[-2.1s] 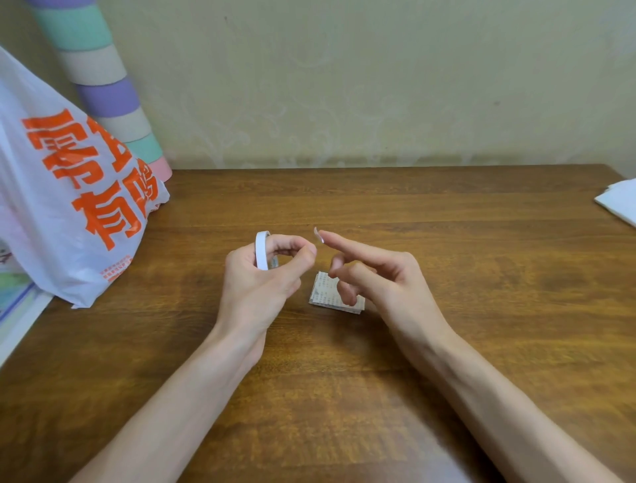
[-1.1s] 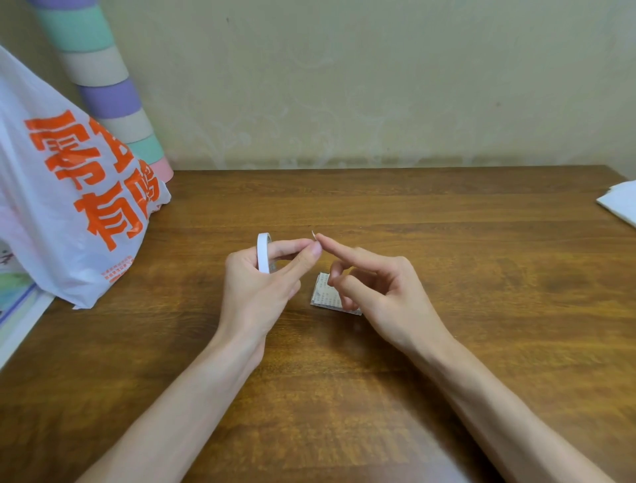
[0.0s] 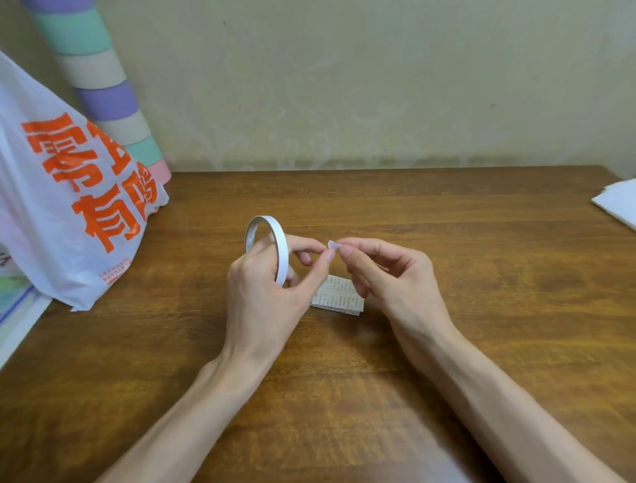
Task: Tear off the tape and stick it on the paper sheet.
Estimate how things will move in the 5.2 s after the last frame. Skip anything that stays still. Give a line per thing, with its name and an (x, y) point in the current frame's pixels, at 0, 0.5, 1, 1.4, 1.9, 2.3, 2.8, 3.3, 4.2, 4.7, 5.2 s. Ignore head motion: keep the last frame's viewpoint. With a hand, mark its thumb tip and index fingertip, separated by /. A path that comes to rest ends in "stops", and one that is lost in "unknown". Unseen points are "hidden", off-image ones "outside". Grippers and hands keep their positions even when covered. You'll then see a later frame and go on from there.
white tape roll: (267, 250) (270, 250) (261, 249) (260, 252) (261, 252) (258, 251) (261, 252) (258, 251) (255, 248) (258, 247) (264, 248)
small translucent tape piece: (334, 245) (336, 246) (325, 246) (320, 244) (320, 243) (316, 248) (317, 244) stops
left hand: (327, 251)/(319, 247) (329, 256)/(323, 251) (317, 253)/(311, 247) (316, 253)/(313, 244) (316, 251)/(313, 246) (309, 250)/(311, 250) (313, 250)/(312, 242) (312, 248)/(311, 238) (308, 249)/(305, 251) (307, 252)/(308, 252) (313, 249)/(313, 249)
right hand: (345, 250)/(337, 249) (347, 252)/(337, 249) (342, 258)/(322, 251) (338, 266)/(314, 248) (338, 267)/(316, 249) (334, 271)/(312, 254) (334, 272)/(314, 250) (339, 269)/(316, 270) (337, 269)/(311, 268) (344, 265)/(312, 266) (340, 262)/(313, 247)

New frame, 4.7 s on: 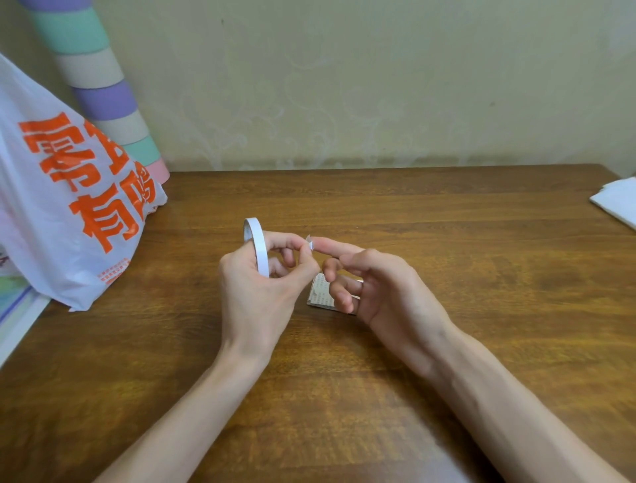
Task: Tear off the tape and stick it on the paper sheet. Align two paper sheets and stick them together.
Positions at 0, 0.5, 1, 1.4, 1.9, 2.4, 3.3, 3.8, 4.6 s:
white tape roll: (256, 246) (263, 247) (263, 247) (262, 247) (260, 247) (276, 254) (278, 259) (269, 248) (254, 247)
small translucent tape piece: (310, 242) (314, 240) (319, 237) (318, 238) (315, 246) (341, 222) hidden hidden hidden
small white tape backing strip: hidden hidden hidden hidden (313, 245) (326, 247) (389, 255) (423, 259) (423, 259)
stack of printed paper sheets: (325, 295) (325, 295) (325, 295) (325, 295) (325, 295) (325, 295) (346, 296) (333, 268) (330, 268)
left hand: (306, 251)/(306, 251) (312, 248)/(312, 248) (313, 246)/(310, 238) (310, 247)/(308, 241) (302, 249)/(302, 244) (311, 248)/(318, 251) (335, 313)/(339, 232) (328, 276)/(314, 217) (323, 276)/(307, 220)
right hand: (342, 264)/(311, 266) (339, 261)/(312, 247) (346, 258)/(314, 244) (345, 260)/(314, 246) (344, 263)/(319, 257) (337, 260)/(342, 225) (415, 251)/(419, 217) (330, 279)/(334, 231) (351, 261)/(336, 244)

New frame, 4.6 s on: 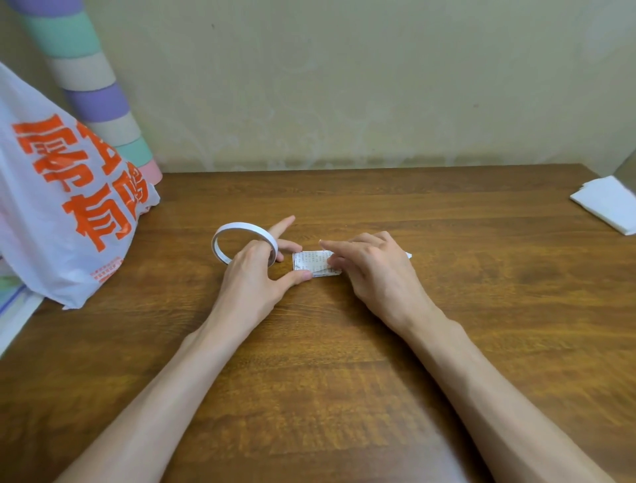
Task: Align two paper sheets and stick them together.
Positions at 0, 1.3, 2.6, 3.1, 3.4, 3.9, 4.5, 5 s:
white tape roll: (244, 245) (247, 246) (263, 267) (269, 256) (264, 254) (253, 249) (247, 244) (255, 245)
small translucent tape piece: hidden (334, 249) hidden hidden hidden (312, 250) (302, 249) (308, 244)
printed paper sheet with notched edge: hidden (326, 278) (323, 308) stops
left hand: (312, 273)/(297, 218) (316, 274)/(311, 247) (318, 305)/(313, 269) (314, 275)/(322, 253) (313, 267)/(322, 249) (307, 254)/(310, 248) (297, 248)/(297, 251) (299, 244)/(300, 250)
right hand: (339, 258)/(325, 242) (334, 270)/(335, 247) (333, 294)/(326, 267) (334, 285)/(319, 269) (334, 279)/(319, 264) (331, 274)/(316, 259) (325, 279)/(307, 258) (320, 272)/(320, 234)

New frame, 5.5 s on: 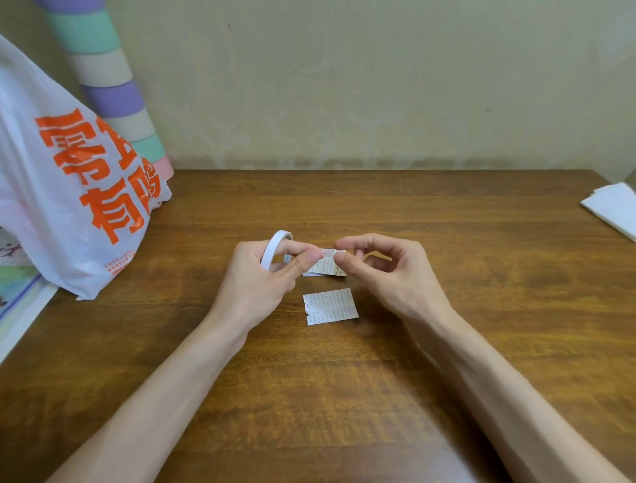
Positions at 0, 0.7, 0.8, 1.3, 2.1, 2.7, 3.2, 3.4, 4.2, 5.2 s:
white tape roll: (276, 250) (254, 241) (254, 241) (282, 261) (286, 265) (284, 266) stops
small translucent tape piece: (328, 252) (334, 251) (336, 255) (332, 298) stops
left hand: (315, 248)/(318, 253) (295, 235)/(299, 232) (296, 237)/(301, 232) (324, 308)/(321, 300) (325, 299)/(313, 300) (321, 297)/(318, 294) (328, 296)/(327, 272) (330, 298)/(328, 270) (321, 308)/(327, 273) (313, 291)/(321, 285)
right hand: (339, 255)/(338, 250) (347, 249)/(347, 258) (347, 253)/(346, 261) (343, 290)/(340, 306) (341, 295)/(337, 310) (344, 293)/(341, 311) (346, 288)/(339, 313) stops

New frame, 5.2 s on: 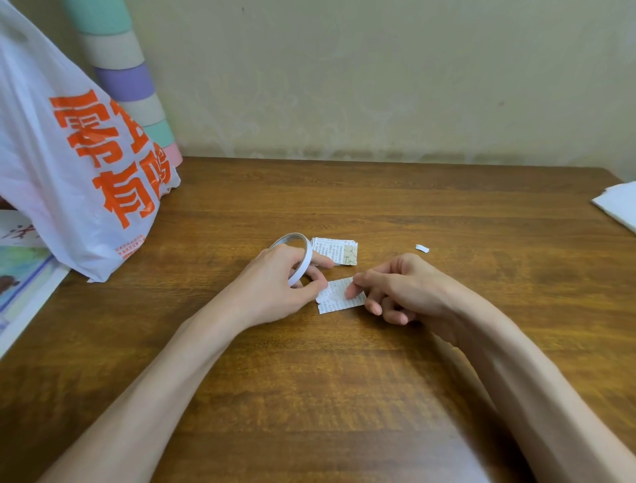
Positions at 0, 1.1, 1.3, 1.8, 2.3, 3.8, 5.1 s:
white tape roll: (292, 258) (288, 255) (285, 254) (282, 252) (280, 251) (279, 258) (269, 250)
left hand: (322, 280)/(330, 275) (339, 289)/(337, 264) (341, 288)/(335, 266) (341, 287)/(334, 267) (343, 288)/(335, 268) (341, 300)/(326, 287) (326, 275)/(315, 276)
right hand: (358, 279)/(351, 303) (356, 278)/(348, 301) (355, 281)/(348, 301) (360, 271)/(359, 293) (337, 291)/(349, 293) (343, 287)/(353, 282) (354, 253)/(350, 255)

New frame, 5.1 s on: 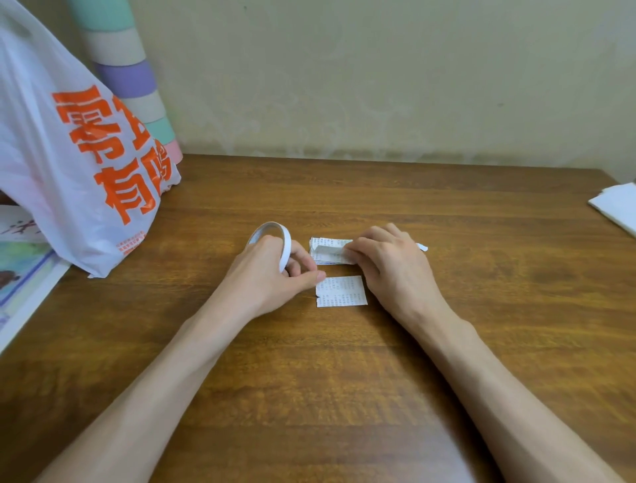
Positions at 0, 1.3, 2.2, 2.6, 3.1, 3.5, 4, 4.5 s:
printed paper sheet: (336, 251) (341, 273) (342, 287) (342, 284) (340, 285) stops
left hand: (326, 272)/(315, 273) (324, 270)/(316, 270) (312, 263)/(313, 258) (317, 280)/(316, 265) (318, 294)/(314, 274) (314, 290)/(313, 272) (313, 281)/(311, 270) (326, 286)/(317, 273)
right hand: (354, 251)/(350, 253) (348, 259)/(358, 269) (352, 273)/(358, 274) (351, 269)/(357, 271) (349, 271)/(355, 273) stops

